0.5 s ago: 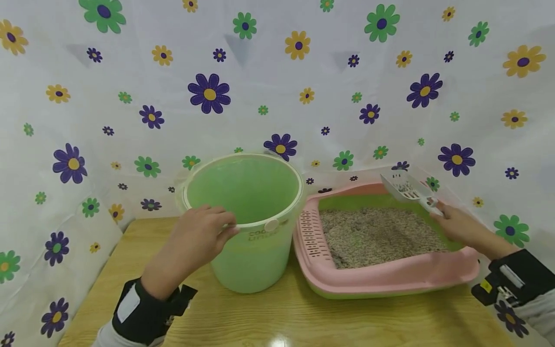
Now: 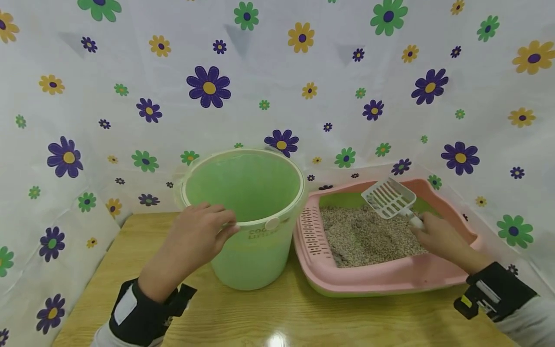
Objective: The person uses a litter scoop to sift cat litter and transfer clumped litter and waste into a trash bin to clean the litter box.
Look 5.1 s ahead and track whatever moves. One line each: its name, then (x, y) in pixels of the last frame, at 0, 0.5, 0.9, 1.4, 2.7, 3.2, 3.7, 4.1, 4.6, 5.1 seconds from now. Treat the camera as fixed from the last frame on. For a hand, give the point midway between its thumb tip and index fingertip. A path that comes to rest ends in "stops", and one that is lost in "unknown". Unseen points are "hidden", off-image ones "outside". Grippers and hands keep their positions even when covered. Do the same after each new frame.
white slotted litter scoop: (392, 201) (381, 208) (378, 199) (289, 159) hidden (355, 222) (373, 210) (399, 196) (404, 183) (394, 197)
right hand: (397, 225) (385, 232) (382, 221) (310, 178) unknown

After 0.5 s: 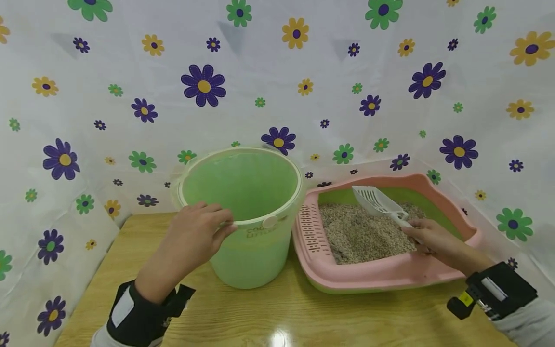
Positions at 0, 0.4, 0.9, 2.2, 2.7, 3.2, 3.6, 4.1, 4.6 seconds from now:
white slotted litter scoop: (380, 204) (376, 195) (286, 156) hidden (355, 218) (372, 206) (398, 192) (402, 178) (392, 192)
right hand: (384, 228) (381, 217) (307, 175) unknown

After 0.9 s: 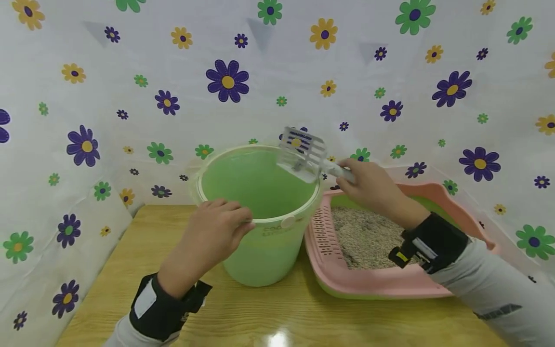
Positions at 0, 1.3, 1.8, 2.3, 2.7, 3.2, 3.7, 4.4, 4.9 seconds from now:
white slotted litter scoop: (305, 157) hidden (367, 224) (386, 213) (415, 200) (420, 186) (409, 200) (320, 143) (296, 155)

